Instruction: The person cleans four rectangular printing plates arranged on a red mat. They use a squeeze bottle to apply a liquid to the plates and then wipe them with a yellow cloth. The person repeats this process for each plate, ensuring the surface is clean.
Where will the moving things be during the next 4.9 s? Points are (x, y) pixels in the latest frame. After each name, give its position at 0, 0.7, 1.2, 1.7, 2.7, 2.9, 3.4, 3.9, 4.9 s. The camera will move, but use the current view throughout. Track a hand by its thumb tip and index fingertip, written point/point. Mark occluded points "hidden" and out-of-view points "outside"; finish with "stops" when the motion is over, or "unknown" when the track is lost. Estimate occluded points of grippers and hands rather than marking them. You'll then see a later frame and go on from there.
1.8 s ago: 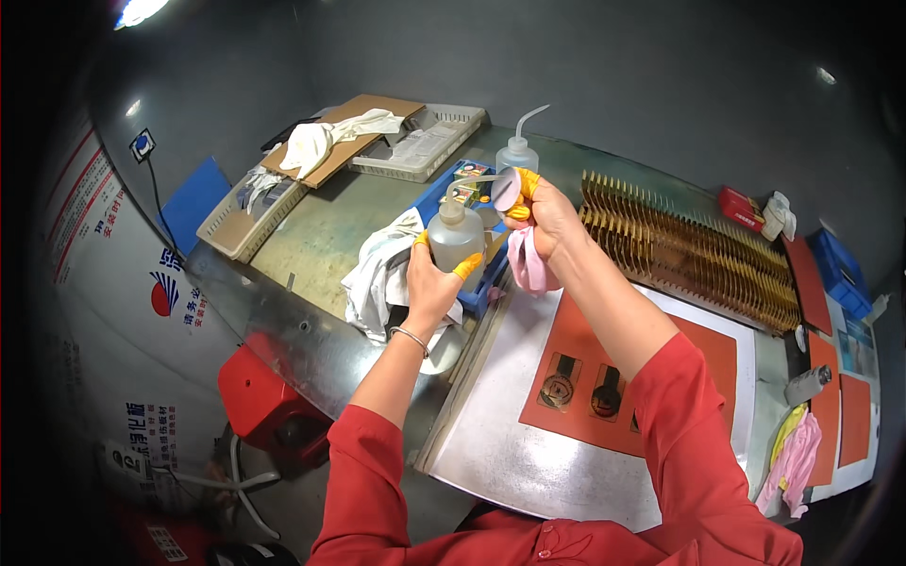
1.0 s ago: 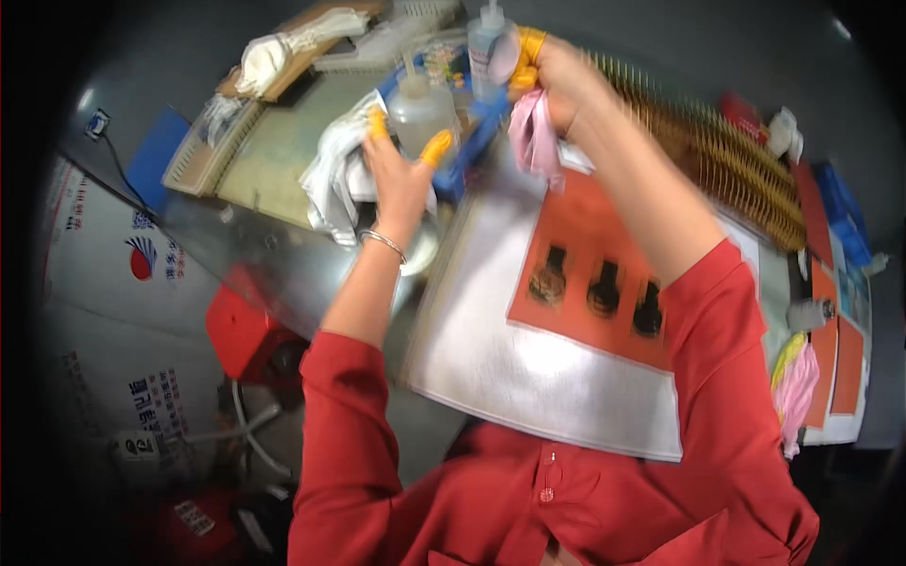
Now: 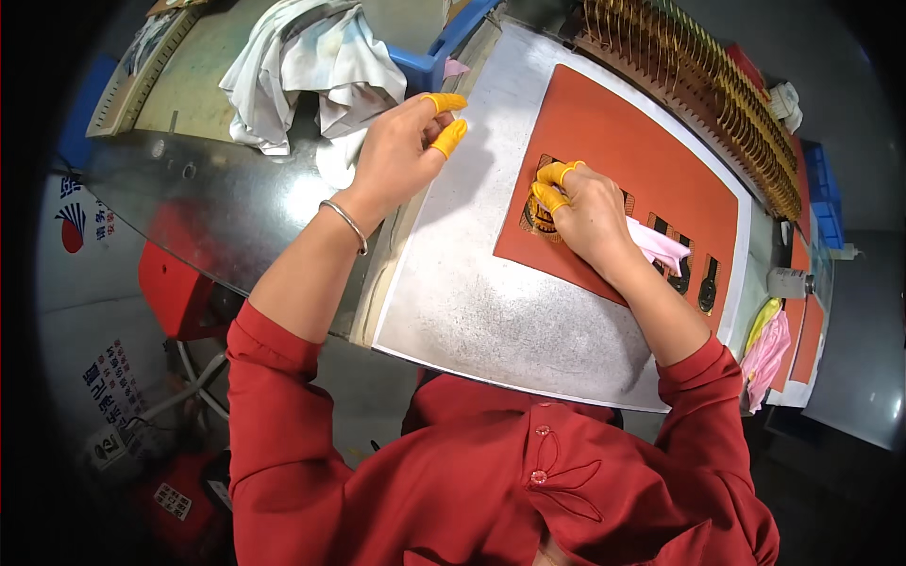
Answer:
pink cloth wrapped over a round pad: (628, 233) (621, 239) (629, 233) (639, 229) (634, 239) (642, 242) (644, 252) (654, 219) (645, 210)
left hand: (453, 129)/(456, 109) (419, 102)/(424, 89) (400, 101)/(412, 87) (406, 98)/(413, 85) (398, 100)/(408, 84) (401, 100)/(412, 84) (400, 101)/(409, 85) (403, 92)/(408, 84) (407, 98)/(411, 87)
right hand: (541, 190)/(543, 182) (534, 204)/(535, 196) (539, 197)/(542, 192) (549, 196)/(547, 190) (550, 216)/(548, 205) (555, 211)/(557, 203) (559, 225)/(557, 214) (571, 185)/(568, 175) (566, 164)/(565, 154)

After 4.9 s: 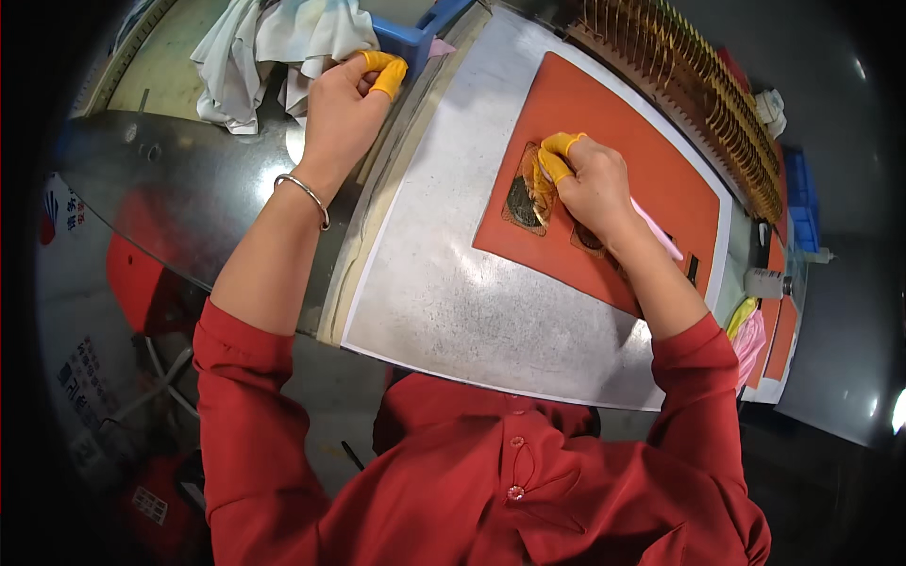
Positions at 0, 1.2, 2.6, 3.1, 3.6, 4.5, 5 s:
pink cloth wrapped over a round pad: (631, 205) (639, 207) (611, 208) (638, 216) (639, 193) (652, 305) (697, 341)
left hand: (390, 76)/(394, 66) (383, 83)/(394, 65) (382, 84)/(394, 69) (391, 88)/(403, 74) (390, 89)/(403, 74) (431, 113)/(428, 77) (571, 255)/(605, 179)
right hand: (552, 154)/(551, 144) (557, 158)/(556, 152) (529, 211)/(522, 202) (551, 217)/(551, 206) (543, 169)/(537, 157) (632, 357)/(636, 349) (704, 303)/(701, 301)

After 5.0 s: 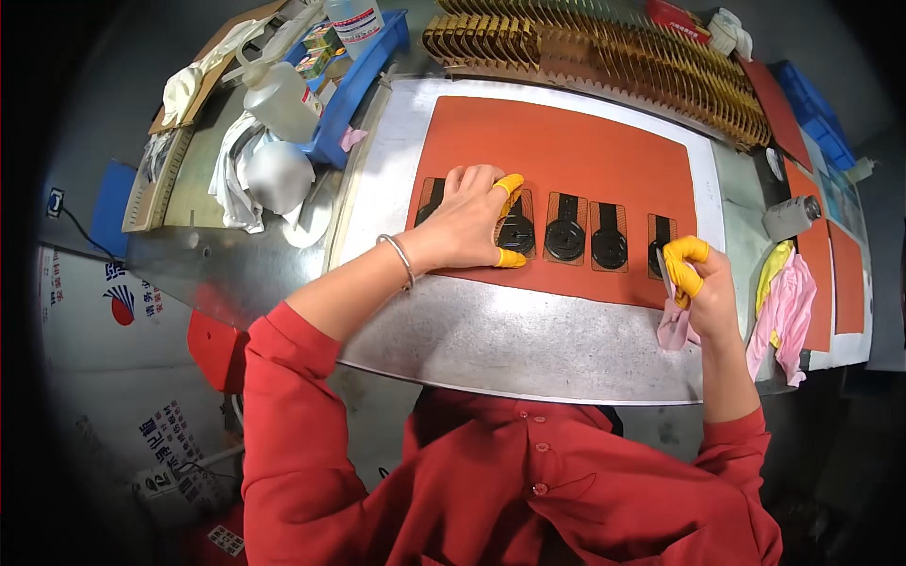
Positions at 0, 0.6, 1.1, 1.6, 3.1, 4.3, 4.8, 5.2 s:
pink cloth wrapped over a round pad: (674, 307) (512, 114) (348, 58) (336, 55) (584, 219) (582, 222) (582, 243) (593, 225)
rectangular plate with black watch-shaped print: (517, 226) (485, 219) stops
left hand: (511, 258)/(517, 178) (257, 165)/(222, 151) (315, 106)/(277, 97) (316, 104)/(283, 97) (353, 171)/(350, 154) (344, 168)/(343, 155) stops
right hand: (667, 260)/(663, 258) (498, 33)/(495, 52) (334, 2)/(324, 6) (322, 6)/(308, 8) (498, 207)/(501, 199) (495, 206)/(502, 202) (499, 220)/(501, 216) (508, 210)/(509, 202)

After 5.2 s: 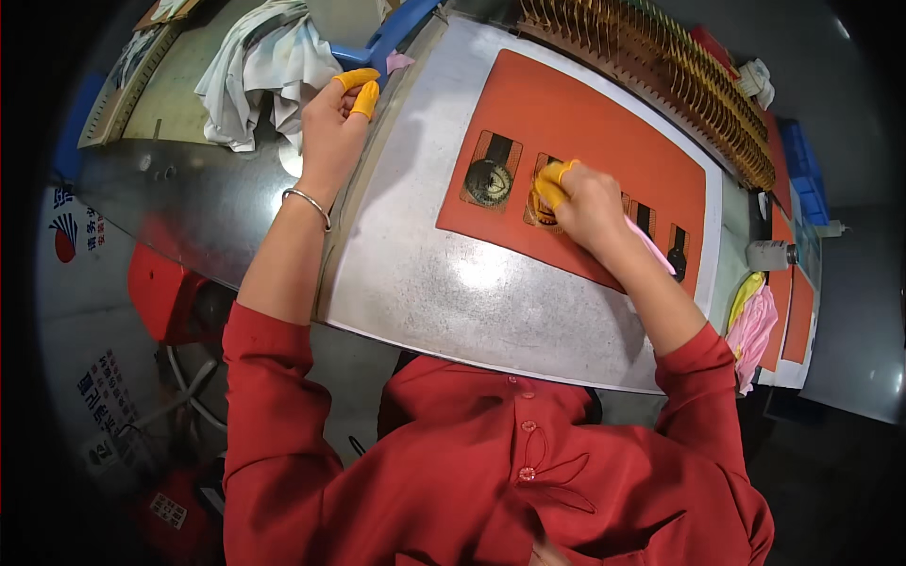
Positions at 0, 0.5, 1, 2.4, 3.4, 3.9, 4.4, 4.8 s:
pink cloth wrapped over a round pad: (627, 222) (623, 226) (632, 225) (643, 236) (632, 208) (635, 196) (637, 196) (641, 188)
right hand: (546, 185)/(548, 178) (538, 210)/(538, 203) (549, 204)/(548, 194) (568, 207)/(565, 196) (555, 177)/(555, 169) (559, 167)/(557, 160) (562, 166)/(561, 160) (562, 155)/(561, 150)

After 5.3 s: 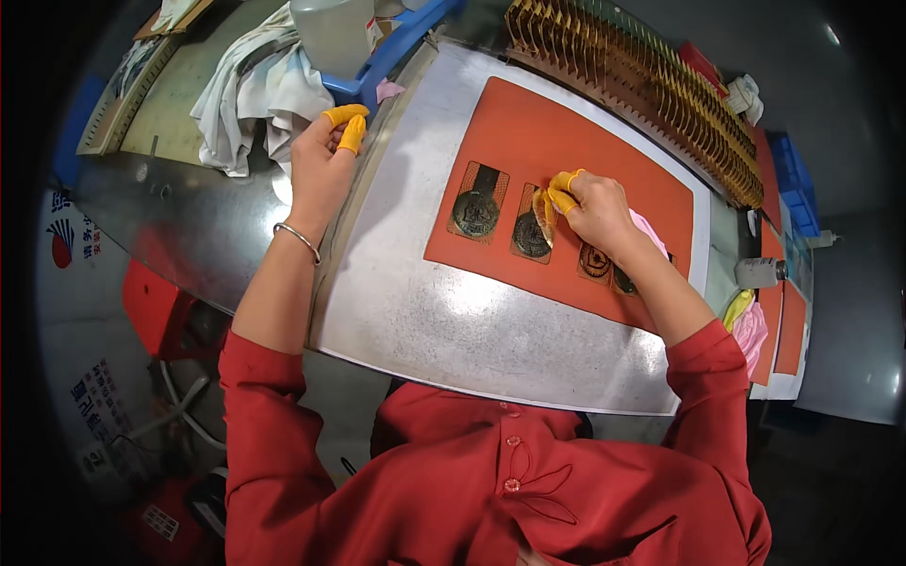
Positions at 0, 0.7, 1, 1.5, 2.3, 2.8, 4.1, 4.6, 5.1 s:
translucent squeeze bottle: (335, 34) (335, 34) (335, 34) (335, 34) (335, 34) (335, 34) (339, 23) (332, 26) (319, 18)
pink cloth wrapped over a round pad: (633, 219) (620, 211) (616, 224) (621, 243) (613, 236) (615, 258) (415, 10) (410, 5) (620, 68)
left hand: (358, 127)/(364, 113) (360, 124)/(366, 112) (358, 123)/(364, 112) (360, 127)/(365, 116) (368, 132)/(376, 118) (365, 135)/(373, 121) (363, 40)/(320, 21) (357, 40)/(319, 27) (347, 33)/(314, 24)
right hand: (553, 192)/(552, 185) (538, 188)/(540, 179) (531, 203)/(532, 196) (543, 249)/(543, 236) (531, 216)/(531, 207) (538, 262)/(545, 257) outside outside outside/(630, 13)

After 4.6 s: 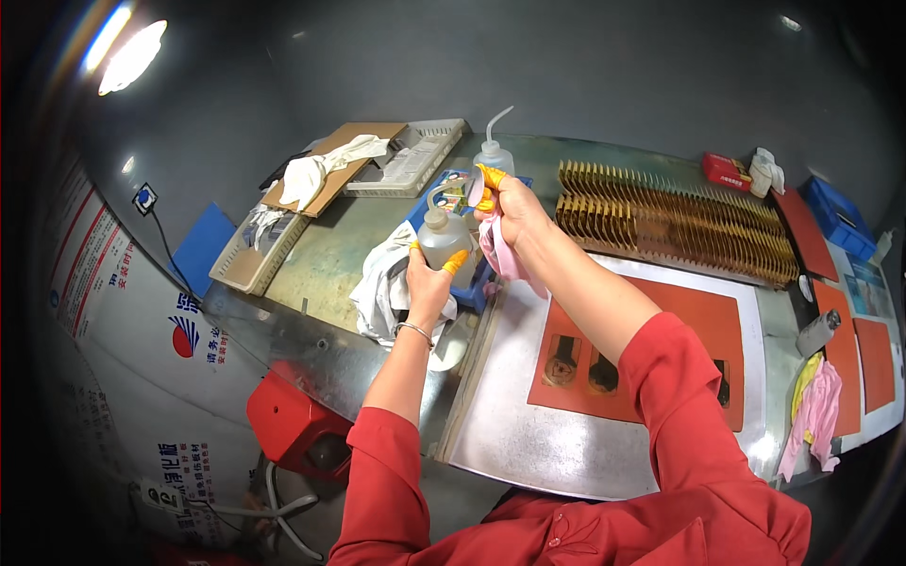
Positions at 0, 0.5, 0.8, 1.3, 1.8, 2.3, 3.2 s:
pink cloth wrapped over a round pad: (493, 231) (624, 245) (720, 366) (714, 394) (698, 382) stops
left hand: (464, 253)/(434, 241) (456, 248)/(430, 237) (451, 270)/(410, 249) (647, 402)/(657, 336) (573, 341)/(565, 300) (487, 310)/(485, 292) (479, 311)/(476, 295)
right hand: (483, 174)/(476, 173) (621, 178)/(616, 206) (702, 323)/(702, 337) (696, 362)/(695, 364) (639, 357)/(645, 355) (634, 370)/(639, 366) (639, 370)/(642, 366)

